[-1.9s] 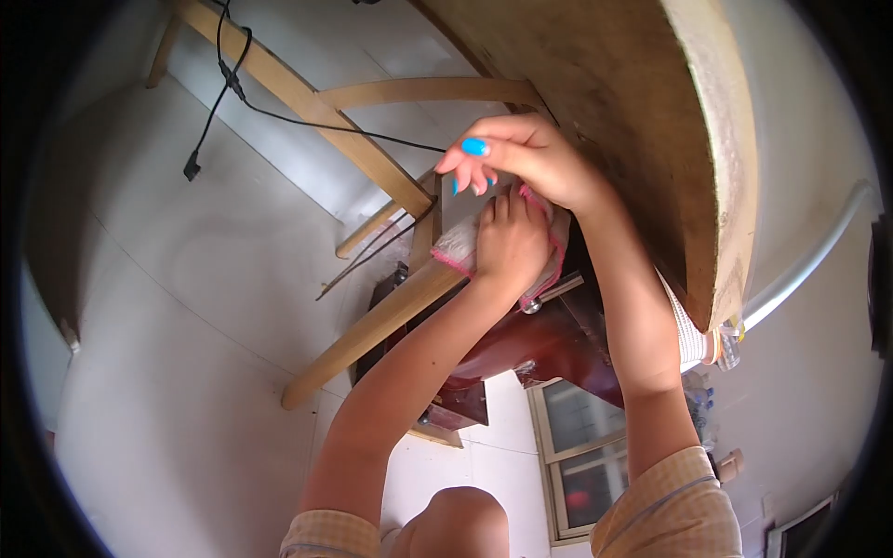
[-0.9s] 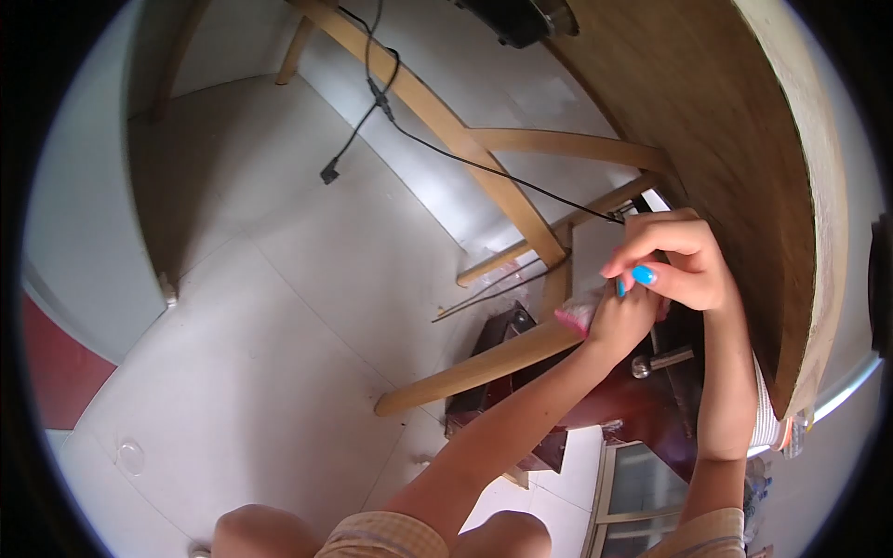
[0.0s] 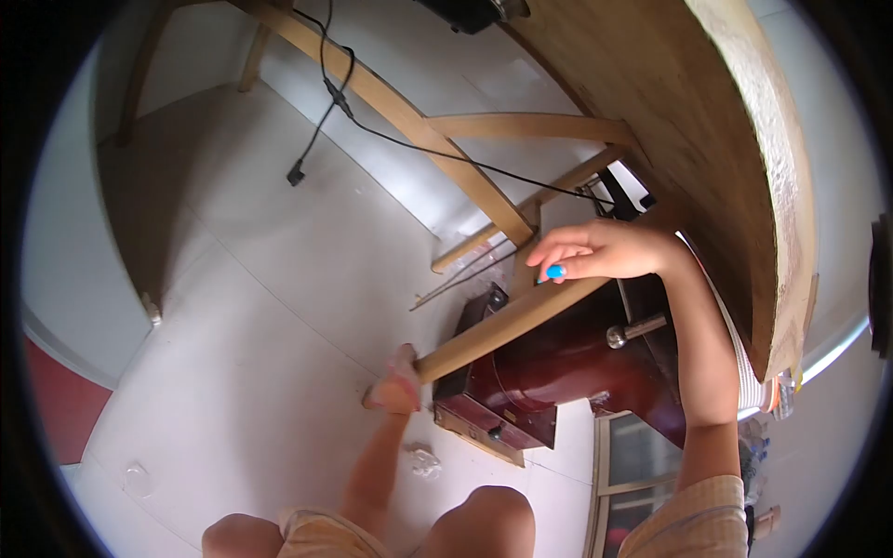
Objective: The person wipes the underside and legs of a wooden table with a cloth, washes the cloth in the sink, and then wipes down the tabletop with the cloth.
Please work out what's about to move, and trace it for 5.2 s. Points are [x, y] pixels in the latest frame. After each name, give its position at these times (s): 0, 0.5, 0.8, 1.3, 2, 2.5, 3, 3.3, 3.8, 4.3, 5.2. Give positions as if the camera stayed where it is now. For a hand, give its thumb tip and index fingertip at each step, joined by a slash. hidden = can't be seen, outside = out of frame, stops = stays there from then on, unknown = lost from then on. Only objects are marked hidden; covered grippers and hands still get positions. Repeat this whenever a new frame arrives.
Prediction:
pink-edged striped cloth: [396, 374] [409, 369] [526, 320] [492, 325] [369, 379] hidden hidden hidden hidden hidden hidden
left hand: [415, 366]/[413, 356] [424, 360]/[426, 359] [545, 322]/[533, 311] [510, 340]/[500, 328] [393, 369]/[384, 362] [782, 521]/[828, 411] unknown
right hand: [554, 276]/[533, 268] [549, 284]/[528, 277] [554, 280]/[529, 278] [554, 277]/[527, 273] [569, 263]/[543, 237] [484, 456]/[438, 423] unknown

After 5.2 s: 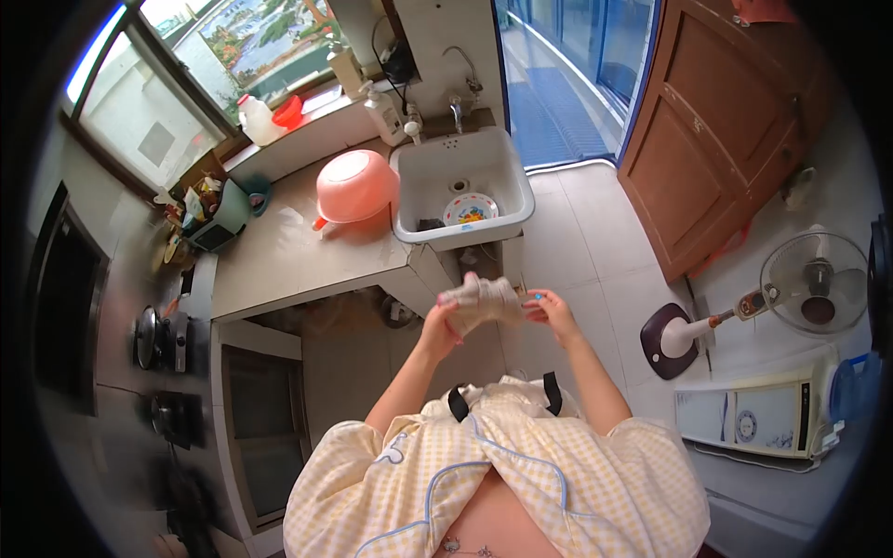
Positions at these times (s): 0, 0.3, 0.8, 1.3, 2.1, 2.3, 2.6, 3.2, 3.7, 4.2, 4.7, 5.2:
pink-edged striped cloth: [483, 301] [458, 241] [441, 157] [462, 153] [473, 149] [468, 149] [464, 159] [464, 161] [468, 152] [473, 153] [468, 153] [476, 153]
left hand: [454, 302]/[471, 286] [430, 234]/[448, 223] [429, 155]/[434, 148] [446, 144]/[454, 143] [471, 151]/[470, 153] [468, 140]/[471, 142] [442, 146]/[444, 149] [453, 149]/[460, 153] [472, 147]/[468, 145] [470, 142]/[475, 149] [457, 146]/[467, 148] [478, 154]/[475, 156]
right hand: [538, 297]/[528, 292] [551, 247]/[544, 248] [476, 124]/[479, 119] [459, 118]/[455, 104] [486, 146]/[484, 139] [477, 154]/[475, 151] [473, 153]/[475, 158] [469, 151]/[467, 151] [475, 142]/[462, 148] [477, 150]/[464, 156] [474, 141]/[468, 150] [481, 146]/[484, 147]

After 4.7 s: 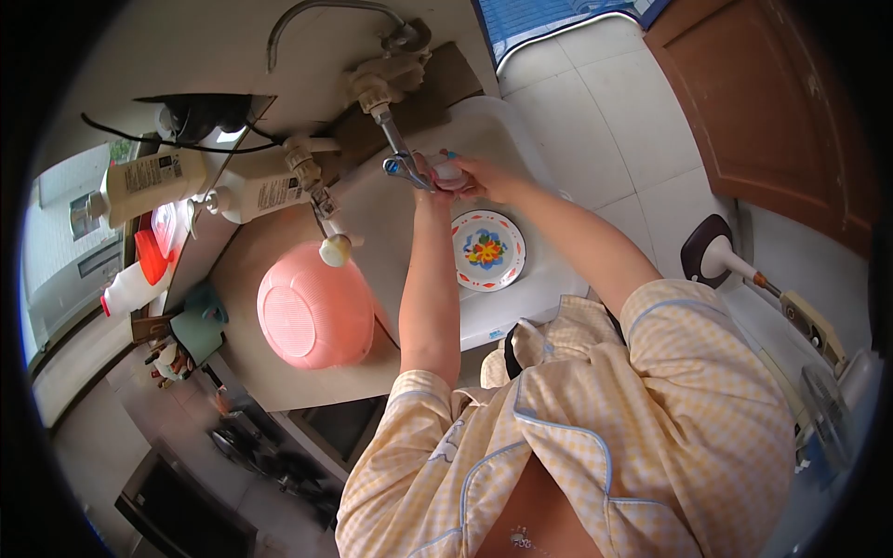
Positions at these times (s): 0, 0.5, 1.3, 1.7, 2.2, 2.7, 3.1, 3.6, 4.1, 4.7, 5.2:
pink-edged striped cloth: [446, 172] [462, 172] [461, 175] [446, 179] [462, 172] [461, 171] [417, 204] [453, 182] [444, 188] [453, 189] [443, 206]
left hand: [418, 152]/[436, 148] [467, 177]/[461, 171] [446, 169]/[461, 174] [389, 172]/[402, 167] [449, 191]/[443, 187] [427, 169]/[428, 164] [387, 210]/[393, 194] [427, 161]/[437, 160] [445, 175]/[440, 173] [440, 155]/[453, 154] [417, 192]/[436, 186]
right hand: [453, 159]/[445, 172] [469, 158]/[472, 146] [464, 174]/[474, 142] [487, 164]/[482, 151] [489, 144]/[486, 140] [484, 163]/[477, 159] [426, 176]/[414, 174] [466, 166]/[451, 161] [442, 153]/[430, 170] [450, 166]/[450, 170] [450, 162]/[445, 160]

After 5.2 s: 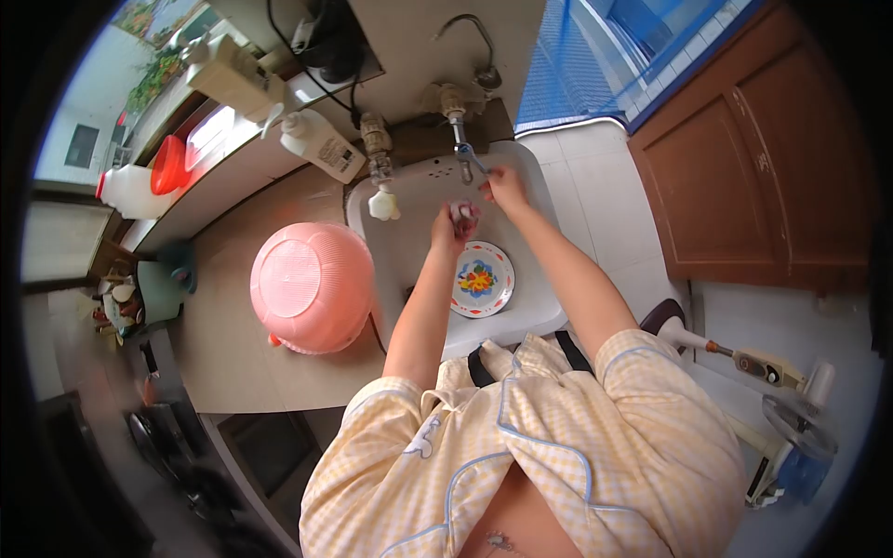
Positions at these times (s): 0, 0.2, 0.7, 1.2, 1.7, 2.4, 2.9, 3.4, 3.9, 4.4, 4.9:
pink-edged striped cloth: [463, 218] [441, 261] [431, 281] [455, 256] [459, 270] [483, 271] [482, 264] [480, 258] [483, 262] [498, 278] [510, 274]
left hand: [445, 200]/[462, 200] [423, 249]/[439, 246] [410, 275]/[426, 267] [435, 251]/[453, 244] [454, 265]/[454, 256] [496, 275]/[497, 276] [493, 272]/[479, 271] [491, 272]/[475, 251] [501, 273]/[496, 271] [514, 288]/[506, 290] [514, 283]/[503, 283]
right hand: [488, 174]/[483, 173] [466, 188]/[468, 189] [461, 179]/[460, 183] [470, 191]/[469, 184] [477, 268]/[449, 252] [478, 262]/[482, 256] [491, 265]/[490, 261] [495, 261]/[477, 234] [502, 270]/[477, 257] [500, 269]/[501, 264] [525, 279]/[519, 274]

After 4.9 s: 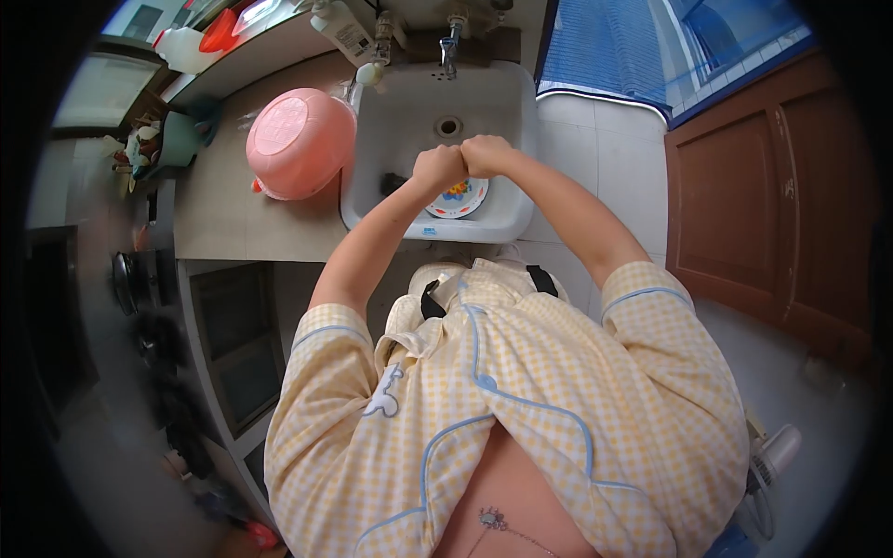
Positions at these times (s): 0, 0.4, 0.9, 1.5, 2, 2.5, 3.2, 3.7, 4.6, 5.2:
pink-edged striped cloth: [463, 159] [480, 168] [472, 200] [500, 382] [452, 525] [421, 536] outside outside outside outside
left hand: [464, 168]/[455, 167] [477, 162]/[470, 152] [462, 196]/[461, 200] [523, 339]/[503, 336] [450, 517]/[457, 516] [436, 537]/[438, 537] outside outside outside outside
right hand: [476, 167]/[473, 163] [474, 184]/[475, 168] [477, 207]/[480, 207] [512, 429]/[515, 425] [449, 535]/[447, 534] [413, 548]/[415, 547] outside outside outside outside

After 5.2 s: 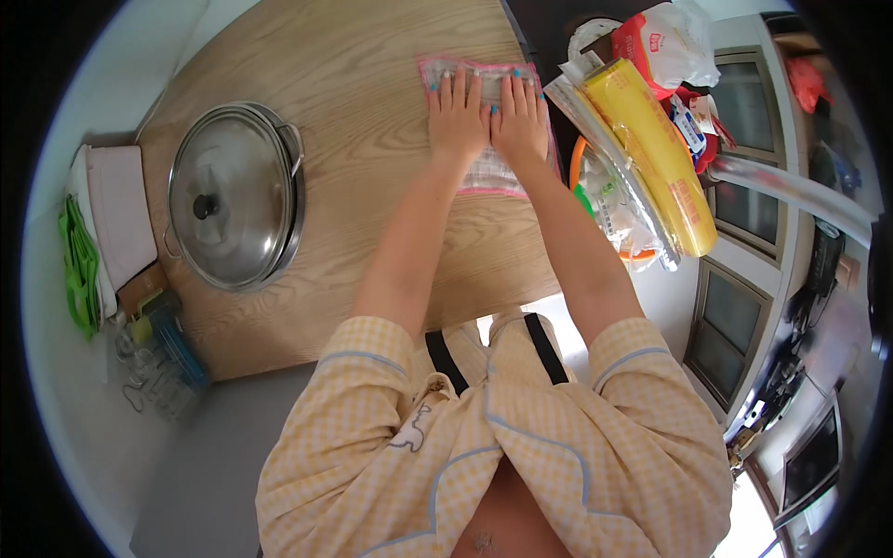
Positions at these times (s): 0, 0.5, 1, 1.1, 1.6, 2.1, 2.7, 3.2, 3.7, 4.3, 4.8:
pink-edged striped cloth: [486, 127] [524, 266] [519, 282] [508, 271] [430, 130] [398, 45] [434, 177] [477, 290] [460, 268] [343, 104] [329, 75]
left hand: [486, 106]/[476, 77] [523, 257]/[514, 229] [512, 291]/[498, 272] [499, 272]/[482, 251] [413, 107]/[392, 82] [384, 20]/[371, 1] [422, 173]/[404, 146] [477, 300]/[456, 284] [455, 264]/[421, 254] [330, 82]/[299, 73] [316, 57]/[287, 52]
right hand: [494, 111]/[508, 79] [530, 256]/[542, 225] [520, 282]/[531, 251] [510, 274]/[521, 243] [420, 107]/[428, 71] [393, 22]/outside [433, 172]/[429, 137] [487, 299]/[481, 276] [466, 268]/[460, 241] [337, 79]/[333, 53] [323, 54]/[319, 29]

